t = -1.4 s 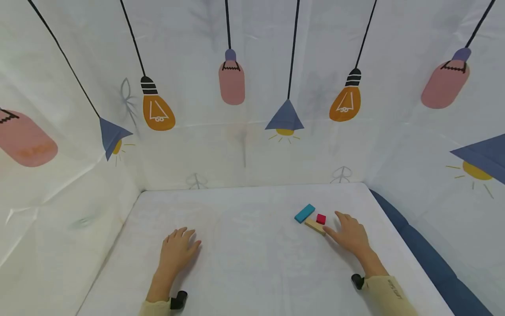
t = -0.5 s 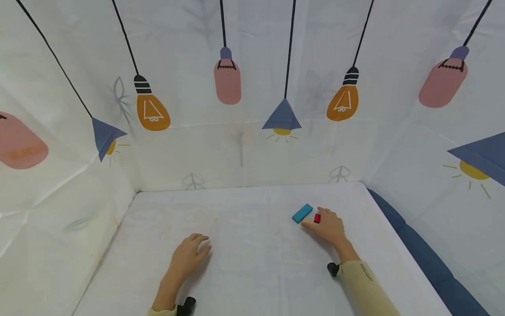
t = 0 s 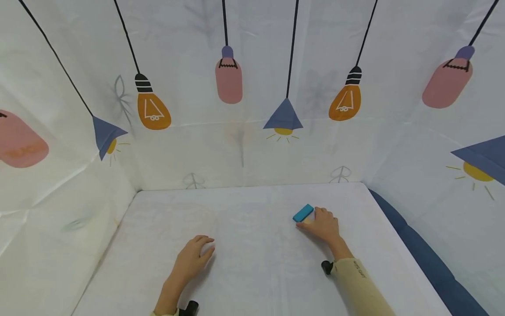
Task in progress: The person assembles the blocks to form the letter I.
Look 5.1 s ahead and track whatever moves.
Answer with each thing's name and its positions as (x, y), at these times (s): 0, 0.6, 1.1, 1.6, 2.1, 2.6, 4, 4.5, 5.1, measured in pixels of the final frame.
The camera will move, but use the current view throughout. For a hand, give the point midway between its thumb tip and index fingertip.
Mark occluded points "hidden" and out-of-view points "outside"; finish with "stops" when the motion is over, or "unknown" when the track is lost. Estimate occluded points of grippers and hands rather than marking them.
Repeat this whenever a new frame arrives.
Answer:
blue rectangular block: (303, 212) (303, 212) (293, 215) (283, 220) (274, 227) (266, 231) (258, 240) stops
left hand: (213, 248) (222, 248) (228, 246) (231, 245) (235, 243) (239, 242) (251, 243) (256, 239) (258, 240)
right hand: (309, 219) (307, 217) (298, 219) (286, 224) (276, 230) (267, 234) (259, 244) stops

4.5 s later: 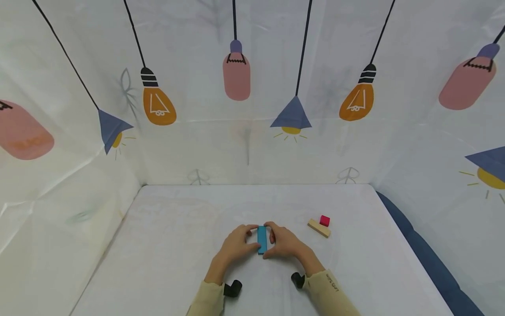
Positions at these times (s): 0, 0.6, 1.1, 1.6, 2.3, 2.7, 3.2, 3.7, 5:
plain wooden rectangular block: (319, 228) (319, 228) (319, 228) (319, 228) (319, 228) (320, 231) (318, 235) (317, 234) (309, 243)
right hand: (264, 244) (263, 243) (267, 240) (308, 225) (333, 235) (327, 236) (319, 235) (319, 234) (307, 240)

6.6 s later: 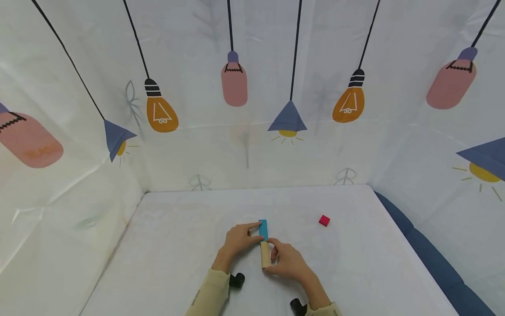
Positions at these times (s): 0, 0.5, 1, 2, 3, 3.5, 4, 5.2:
left hand: (263, 233) (263, 233) (263, 233) (263, 233) (262, 234) (264, 243) stops
right hand: (266, 259) (265, 261) (265, 262) (263, 262) (263, 262) (273, 256) (293, 236) (329, 223)

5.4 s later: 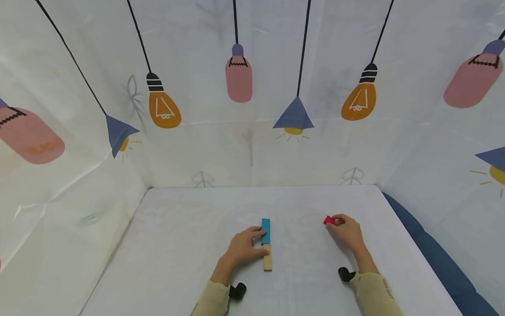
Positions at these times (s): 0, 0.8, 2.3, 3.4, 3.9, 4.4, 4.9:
small red cube: (329, 220) (328, 221) (289, 206) (268, 213) stops
right hand: (334, 224) (333, 226) (291, 209) (269, 216) stops

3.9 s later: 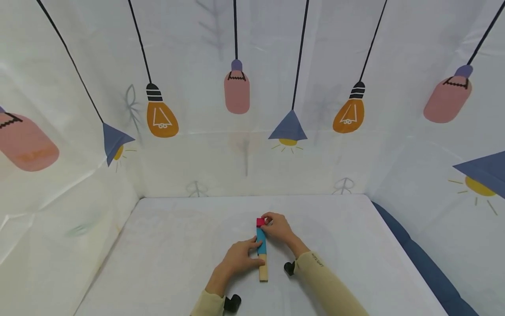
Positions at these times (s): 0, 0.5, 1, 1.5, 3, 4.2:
left hand: (265, 254) (265, 255) (265, 254) (265, 255) (266, 255) (240, 247)
right hand: (262, 225) (262, 224) (262, 223) (262, 224) (262, 221) (292, 209)

